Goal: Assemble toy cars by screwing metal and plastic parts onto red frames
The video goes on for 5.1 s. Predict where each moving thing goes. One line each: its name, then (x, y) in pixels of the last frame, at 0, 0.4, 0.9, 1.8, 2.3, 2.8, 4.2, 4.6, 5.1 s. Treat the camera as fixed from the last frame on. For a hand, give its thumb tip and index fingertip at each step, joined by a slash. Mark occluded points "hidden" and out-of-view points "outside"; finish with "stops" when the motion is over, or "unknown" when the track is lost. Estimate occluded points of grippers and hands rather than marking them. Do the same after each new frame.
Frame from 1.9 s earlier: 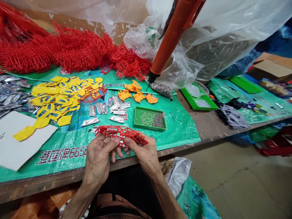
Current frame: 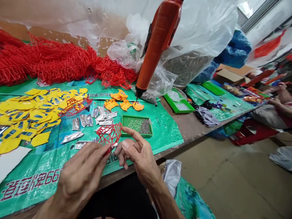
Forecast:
red plastic toy car frame: (110, 133) (110, 142) (112, 141) (119, 142) (120, 142) (119, 141) (116, 144) stops
silver toy car side panel: (113, 145) (105, 139) (106, 137) (113, 139) stops
orange electric screwdriver: (156, 47) (156, 47) (156, 47) (151, 58) (155, 72) (152, 74) (145, 51) (141, 52) (174, 55)
left hand: (106, 157)/(112, 146) (108, 136)/(107, 134) (109, 135)/(107, 135) (117, 135)/(114, 136) (117, 136)/(113, 136) (117, 135)/(112, 136) (117, 135)/(114, 135) (116, 136)/(112, 136) (118, 139)/(112, 136)
right hand: (123, 141)/(120, 130) (117, 139)/(118, 130) (130, 102)/(138, 93) (125, 76)/(136, 75) (131, 86)/(139, 95) (128, 88)/(136, 96) (100, 66)/(112, 58) (92, 77)/(113, 89) (134, 82)/(139, 73)

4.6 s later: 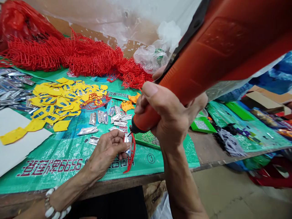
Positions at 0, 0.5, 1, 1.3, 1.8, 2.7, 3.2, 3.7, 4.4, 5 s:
red plastic toy car frame: (131, 152) (132, 151) (133, 151) (133, 150) (133, 150) (130, 151) (130, 153) (129, 153) (128, 152) (127, 162)
orange electric screwdriver: (201, 64) (233, 72) (205, 88) (203, 88) (220, 79) (197, 83) (190, 85) (191, 77) (211, 71) (191, 50)
left hand: (132, 142)/(127, 140) (133, 146)/(127, 140) (134, 149)/(125, 140) (135, 144)/(126, 140) (133, 141)/(126, 142) (131, 142)/(127, 142) (131, 142)/(128, 143) (129, 140)/(126, 144) (128, 135)/(125, 135) (128, 136)/(129, 140)
right hand: (143, 83)/(158, 99) (175, 93)/(181, 85) (163, 100)/(169, 98) (161, 102)/(167, 101) (171, 92)/(178, 87) (159, 85)/(161, 77) (150, 91)/(149, 108) (130, 104)/(135, 114) (161, 119)/(216, 86) (135, 156)/(127, 148)

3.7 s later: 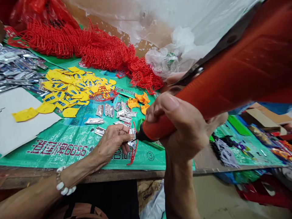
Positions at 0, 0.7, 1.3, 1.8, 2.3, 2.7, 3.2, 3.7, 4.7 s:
red plastic toy car frame: (134, 146) (134, 145) (133, 153) (136, 155) (140, 154) (139, 153) (139, 151) (142, 130) (137, 146)
silver toy car side panel: (131, 138) (131, 133) (133, 135) (139, 137) hidden hidden hidden (137, 130) (133, 137)
orange electric screwdriver: (221, 79) (229, 78) (214, 57) (214, 57) (214, 57) (214, 57) (214, 57) (214, 57) (219, 44)
left hand: (135, 134)/(132, 137) (136, 129)/(131, 129) (137, 130)/(136, 133) (142, 129)/(140, 133) (145, 128)/(141, 130) (145, 128)/(139, 130) (145, 128)/(140, 129) (144, 133)/(137, 132) (138, 133)/(134, 124)
right hand: (158, 96)/(157, 107) (172, 118)/(230, 94) (141, 149)/(135, 141) (147, 149)/(142, 142) (148, 144)/(147, 140) (149, 145)/(148, 139) (148, 144)/(146, 140) (141, 150)/(132, 144) (197, 53)/(193, 48)

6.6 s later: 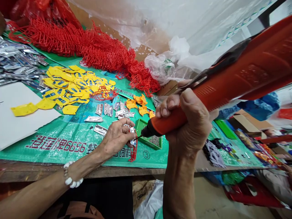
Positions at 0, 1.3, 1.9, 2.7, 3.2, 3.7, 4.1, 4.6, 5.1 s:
red plastic toy car frame: (134, 146) (134, 147) (133, 148) (137, 133) (128, 126) (130, 122) (130, 125) (127, 125) (119, 126)
silver toy car side panel: (133, 136) (133, 136) (133, 137) (132, 128) (123, 115) (129, 118) (128, 120) (126, 121) (115, 127)
orange electric screwdriver: (221, 84) (220, 91) (212, 92) (228, 94) (184, 65) stops
left hand: (138, 135)/(135, 126) (137, 135)/(136, 127) (136, 136)/(136, 128) (136, 124)/(134, 117) (121, 122)/(126, 119) (124, 134)/(130, 139) (124, 134)/(123, 130) (122, 133)/(120, 132) (120, 129)/(118, 125)
right hand: (181, 90)/(185, 85) (184, 91)/(189, 89) (174, 93)/(182, 95) (188, 101)/(192, 97) (154, 132)/(173, 117) (146, 130)/(142, 127) (146, 133)/(140, 135) (141, 133)/(136, 135) (128, 132)/(125, 124)

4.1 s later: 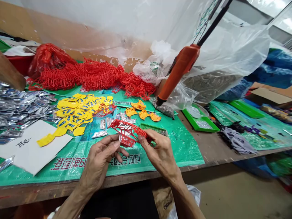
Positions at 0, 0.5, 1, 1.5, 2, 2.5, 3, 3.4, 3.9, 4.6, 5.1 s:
red plastic toy car frame: (126, 132) (125, 133) (119, 135) (95, 138) (86, 145) (87, 143) (88, 140) (89, 138) (102, 140) (109, 157) (110, 164)
silver toy car side panel: (124, 128) (123, 130) (115, 137) (107, 145) (96, 149) (96, 147) (95, 145) (95, 143) hidden hidden (101, 142)
silver toy car side panel: (6, 163) (6, 163) (6, 163) (6, 163) (6, 163) outside (40, 132) (109, 141) (110, 152) (105, 157) (108, 159)
left hand: (122, 141)/(122, 138) (121, 141)/(121, 140) (118, 138)/(118, 135) (91, 137)/(92, 134) (80, 141)/(84, 138) unknown
right hand: (142, 135)/(138, 139) (138, 137)/(135, 140) (129, 139)/(125, 132) (114, 146)/(113, 133) (63, 124)/(59, 124) (2, 171)/(1, 175) (31, 139)/(41, 136) (107, 142)/(111, 139) (110, 151)/(113, 148) (113, 152)/(100, 153) (112, 150)/(107, 154)

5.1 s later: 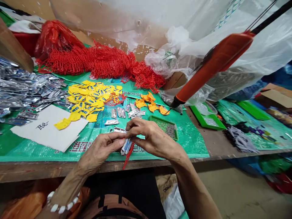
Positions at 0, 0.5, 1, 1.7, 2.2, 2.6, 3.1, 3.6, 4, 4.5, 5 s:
red plastic toy car frame: (129, 151) (130, 144) (131, 143) (128, 138) (127, 138) (130, 139) (118, 132) (108, 133) (103, 132) (115, 136) (107, 138)
silver toy car side panel: (120, 130) (120, 131) (127, 132) (135, 135) (134, 135) (135, 137) hidden hidden hidden (127, 135) hidden
silver toy car side panel: (126, 146) (128, 142) (128, 144) (120, 140) (120, 140) (123, 142) (111, 137) (101, 137) (100, 139) (71, 134) (27, 127)
left hand: (126, 140)/(132, 134) (128, 142)/(128, 134) (129, 144)/(127, 130) (121, 139)/(121, 125) (120, 139)/(120, 127) (123, 140)/(123, 127) (113, 137)/(113, 126) (103, 134)/(107, 126) (101, 131)/(106, 127) (108, 134)/(109, 130) (106, 132)/(112, 135)
right hand: (131, 138)/(126, 141) (135, 136)/(130, 127) (128, 155)/(128, 135) (145, 140)/(142, 140) (147, 141)/(144, 141) (144, 142)/(140, 142) (126, 141)/(123, 126) (108, 144)/(99, 127) (109, 139)/(106, 133) unknown

